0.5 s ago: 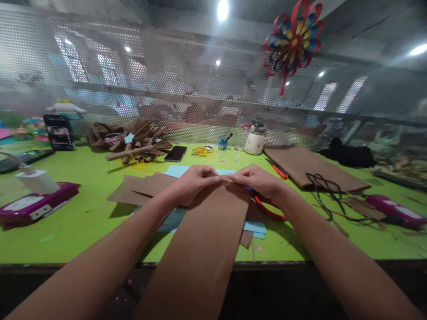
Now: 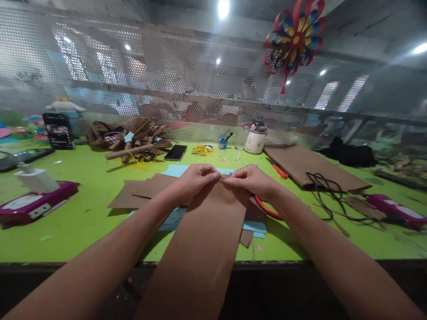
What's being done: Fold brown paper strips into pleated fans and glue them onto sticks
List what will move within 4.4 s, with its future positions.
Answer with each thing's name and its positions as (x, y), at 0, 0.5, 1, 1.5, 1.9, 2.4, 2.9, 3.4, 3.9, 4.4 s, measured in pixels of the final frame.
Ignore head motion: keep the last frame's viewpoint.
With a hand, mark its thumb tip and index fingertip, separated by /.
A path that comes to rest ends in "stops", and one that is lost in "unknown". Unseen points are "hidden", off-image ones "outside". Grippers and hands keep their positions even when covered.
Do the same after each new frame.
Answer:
long brown paper strip: (204, 242) (204, 242) (209, 243) (219, 241) (220, 239) (224, 231) (229, 227) (224, 244) stops
left hand: (222, 176)/(217, 182) (224, 178)/(219, 184) (224, 179)/(220, 185) (217, 173)/(207, 183) (214, 173)/(208, 182) (212, 170)/(213, 170) unknown
right hand: (226, 183)/(234, 191) (227, 180)/(231, 188) (226, 183)/(229, 189) (233, 178)/(238, 182) (239, 179)/(232, 174) (238, 173)/(228, 159) (244, 156)/(242, 155) (225, 182)/(224, 181) (234, 180)/(229, 175) (232, 182)/(224, 180)

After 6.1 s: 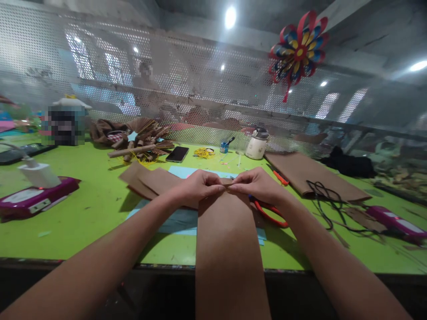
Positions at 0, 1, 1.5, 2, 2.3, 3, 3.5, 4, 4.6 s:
long brown paper strip: (228, 244) (228, 243) (233, 244) (229, 244) (236, 244) (240, 244) (241, 244) (238, 244) (232, 245)
right hand: (232, 190)/(232, 193) (230, 186)/(228, 187) (235, 181)/(235, 184) (226, 184)/(228, 187) (232, 182)/(232, 185) (232, 183)/(232, 187) (241, 179)/(240, 185) (244, 174)/(237, 181) (229, 185)/(230, 186)

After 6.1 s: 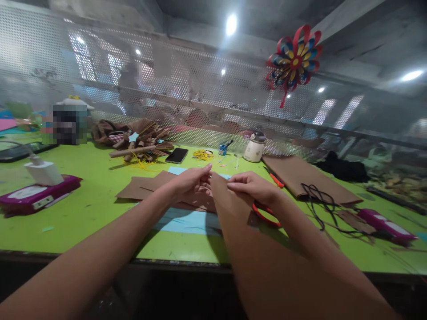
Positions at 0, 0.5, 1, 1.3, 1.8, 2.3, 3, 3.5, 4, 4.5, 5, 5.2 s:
long brown paper strip: (257, 247) (218, 242) (215, 244) (234, 245) (233, 243) stops
left hand: (214, 168)/(219, 179) (215, 184)/(214, 183) (218, 178)/(216, 188) (220, 188)/(218, 196) (221, 186)/(217, 193) (219, 185)/(218, 190) (223, 183)/(223, 191) (223, 184)/(221, 191) (223, 185)/(221, 192) (221, 182)/(214, 192) (223, 183)/(223, 189) (223, 183)/(223, 189)
right hand: (231, 187)/(229, 191) (234, 188)/(228, 184) (229, 187)/(219, 183) (228, 184)/(218, 183) (235, 190)/(223, 178) (229, 185)/(228, 186) (231, 185)/(227, 183) (244, 185)/(234, 178) (237, 184)/(230, 183) (244, 177)/(236, 174) (230, 181)/(231, 183) (232, 181)/(232, 184)

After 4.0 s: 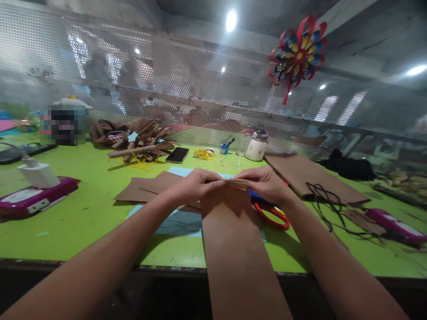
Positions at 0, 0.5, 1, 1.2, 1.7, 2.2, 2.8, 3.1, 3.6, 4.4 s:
long brown paper strip: (235, 244) (238, 244) (238, 245) (235, 244) (234, 246) (234, 246) (243, 245) (242, 245) (243, 247) (238, 244)
right hand: (240, 184)/(233, 183) (248, 177)/(239, 174) (233, 181)/(234, 183) (235, 182)/(235, 184) (236, 182)/(235, 183) (234, 185)/(231, 187) (240, 184)/(237, 184) (239, 183)/(236, 184) (233, 187)/(230, 190) (242, 184)/(242, 190)

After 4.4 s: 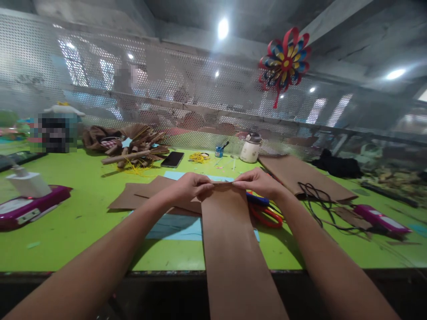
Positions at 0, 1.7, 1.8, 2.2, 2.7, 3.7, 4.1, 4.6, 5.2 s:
long brown paper strip: (234, 245) (183, 242) (208, 240) (210, 251) (207, 250) (217, 250) stops
right hand: (235, 187)/(236, 193) (238, 177)/(233, 175) (234, 184)/(229, 182) (220, 199)/(219, 199) (230, 195)/(225, 193) (229, 187)/(220, 188) (235, 193)/(221, 181) (229, 193)/(229, 198) (226, 192)/(229, 200)

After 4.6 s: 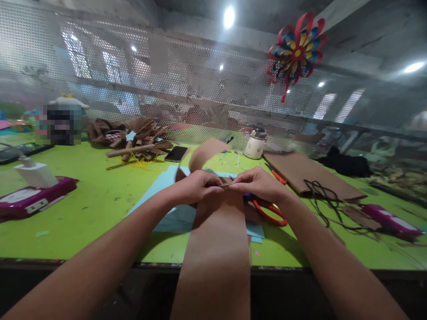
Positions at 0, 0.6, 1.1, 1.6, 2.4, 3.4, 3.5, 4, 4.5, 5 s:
long brown paper strip: (218, 244) (219, 243) (230, 241) (234, 241) (231, 243) (246, 243) stops
right hand: (233, 189)/(233, 193) (231, 187)/(233, 195) (233, 185)/(227, 184) (230, 183)/(227, 186) (232, 181)/(228, 184) (233, 183)/(234, 187) (234, 183)/(234, 186) (229, 186)/(228, 190) (231, 184)/(233, 190) (235, 181)/(237, 187)

